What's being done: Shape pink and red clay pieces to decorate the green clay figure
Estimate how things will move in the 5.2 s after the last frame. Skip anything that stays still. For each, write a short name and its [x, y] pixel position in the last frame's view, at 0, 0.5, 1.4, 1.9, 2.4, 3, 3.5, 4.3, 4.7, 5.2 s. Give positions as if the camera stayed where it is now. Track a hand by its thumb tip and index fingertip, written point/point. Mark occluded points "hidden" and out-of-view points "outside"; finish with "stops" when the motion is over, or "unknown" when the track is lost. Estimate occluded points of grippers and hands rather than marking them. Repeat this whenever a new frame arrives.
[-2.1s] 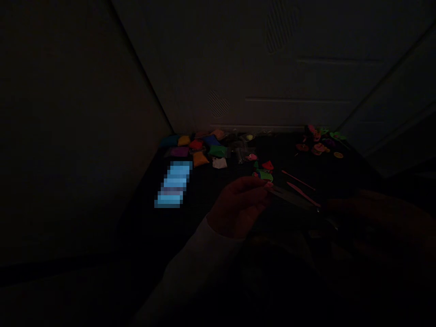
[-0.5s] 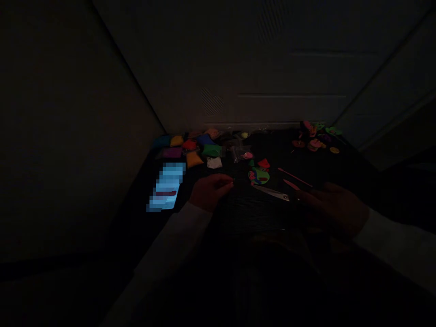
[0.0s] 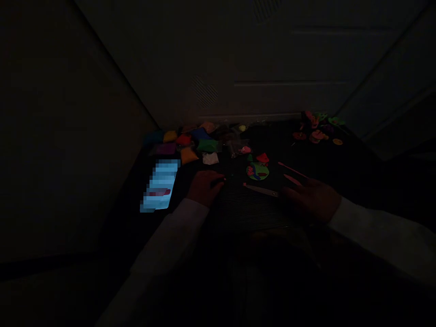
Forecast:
metal scissors with dark handles: [275, 193] [275, 194] [278, 200] [318, 176] [314, 167] [309, 156] stops
small pink clay piece: [245, 184] [243, 185] [241, 191] [243, 189] [245, 184] [255, 178] [257, 177] hidden hidden hidden
left hand: [224, 183]/[226, 178] [226, 181]/[226, 177] [242, 195]/[242, 190] [245, 193]/[243, 189] [247, 185]/[245, 184] [255, 180]/[255, 179] [257, 182]/[257, 181] [242, 175]/[241, 171] [251, 177]/[250, 171] [250, 176]/[250, 170]
right hand: [293, 200]/[283, 192] [294, 200]/[283, 192] [299, 209]/[287, 196] [327, 186]/[325, 175] [321, 165]/[321, 157] [295, 160]/[287, 160] [269, 173]/[263, 174] [265, 175]/[262, 173] [261, 176]/[259, 174] [260, 176]/[256, 175]

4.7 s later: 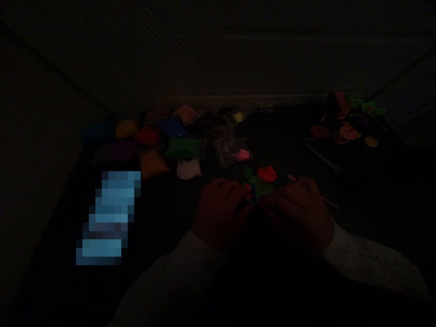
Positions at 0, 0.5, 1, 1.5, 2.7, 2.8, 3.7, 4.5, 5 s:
left hand: [251, 205]/[250, 193] [249, 202]/[250, 192] [246, 202]/[249, 193] [245, 203]/[248, 196] [248, 203]/[252, 197] [247, 202]/[251, 198] [247, 204]/[251, 198] [247, 205]/[252, 198] [237, 200]/[240, 194]
right hand: [267, 206]/[263, 202] [264, 205]/[259, 202] [260, 204]/[253, 200] [259, 204]/[253, 199] [259, 206]/[255, 201] [258, 205]/[256, 201] [260, 205]/[258, 200] [257, 205]/[255, 198] [275, 216]/[270, 210]

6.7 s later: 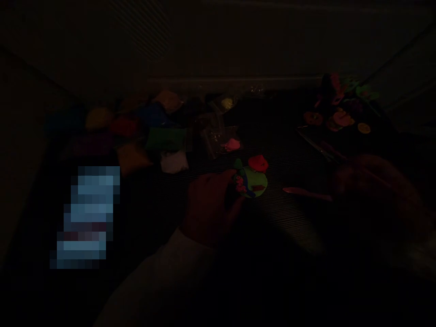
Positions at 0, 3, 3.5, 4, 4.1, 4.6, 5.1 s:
thin pink sculpting stick: hidden [256, 203] [258, 205] [302, 160] [299, 158] hidden hidden
clear bag of pink clay: [223, 142] [223, 142] [223, 142] [223, 142] [223, 142] [223, 142] [228, 134]
left hand: [239, 198]/[235, 173] [241, 198]/[238, 177] [240, 201]/[238, 175] [193, 205]/[191, 188] [194, 201]/[195, 191] [195, 194]/[194, 184] [188, 192]/[188, 181]
right hand: [349, 179]/[332, 171] [264, 220]/[255, 216] [267, 220]/[270, 226] [309, 181]/[300, 165] [301, 177]/[295, 162] [285, 151]/[277, 142] [229, 130]/[232, 130]

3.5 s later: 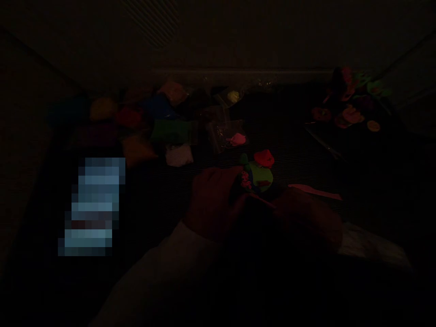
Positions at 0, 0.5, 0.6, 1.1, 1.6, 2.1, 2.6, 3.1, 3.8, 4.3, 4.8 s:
thin pink sculpting stick: [264, 201] [309, 156] [306, 155] hidden hidden hidden [313, 165] stops
clear bag of pink clay: [229, 136] [229, 136] [229, 136] [229, 136] [234, 128] [255, 200] [253, 253] [258, 260] [248, 255] [252, 256] [254, 256]
left hand: [245, 196]/[243, 170] [198, 199]/[195, 182] [198, 195]/[199, 185] [199, 188]/[198, 178] [193, 185]/[193, 174] [231, 204]/[241, 194] [242, 251]/[228, 241] [252, 280]/[261, 256] [250, 275]/[252, 260] [249, 278]/[252, 267] [247, 280]/[254, 256]
right hand: [272, 215]/[275, 221] [315, 179]/[307, 162] [307, 174]/[301, 159] [293, 146]/[284, 137] [235, 124]/[237, 124] [274, 206]/[274, 200] [273, 251]/[265, 234] [274, 263]/[273, 234] [260, 259]/[264, 237] [263, 259]/[266, 239] [266, 253]/[269, 234]

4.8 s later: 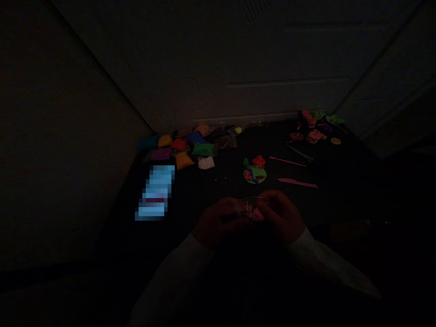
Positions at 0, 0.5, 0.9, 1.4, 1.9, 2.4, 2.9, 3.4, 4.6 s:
clear bag of pink clay: [253, 210] [249, 210] [249, 210] [251, 212] [249, 211] [251, 211] [262, 201] [263, 202] [256, 146]
left hand: [248, 222]/[253, 210] [251, 219]/[253, 214] [243, 216]/[244, 213] [247, 214]/[249, 212] [249, 223]/[253, 216] [241, 216]/[243, 214] [213, 181]/[214, 176] [214, 185]/[216, 182] [218, 187]/[216, 183]
right hand: [259, 205]/[261, 199] [255, 206]/[257, 201] [256, 205]/[258, 199] [255, 207]/[254, 202] [253, 207]/[252, 201] [259, 206]/[257, 200] [272, 196]/[272, 193] [271, 196]/[271, 193] [288, 152]/[284, 146]

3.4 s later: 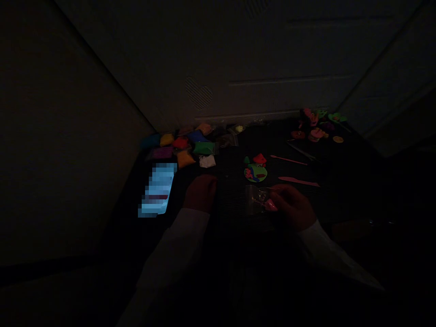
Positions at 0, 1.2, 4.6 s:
clear bag of pink clay: [263, 200] [258, 144] [258, 144]
right hand: [271, 194]/[271, 191] [288, 150]/[285, 144] [274, 181]/[270, 178]

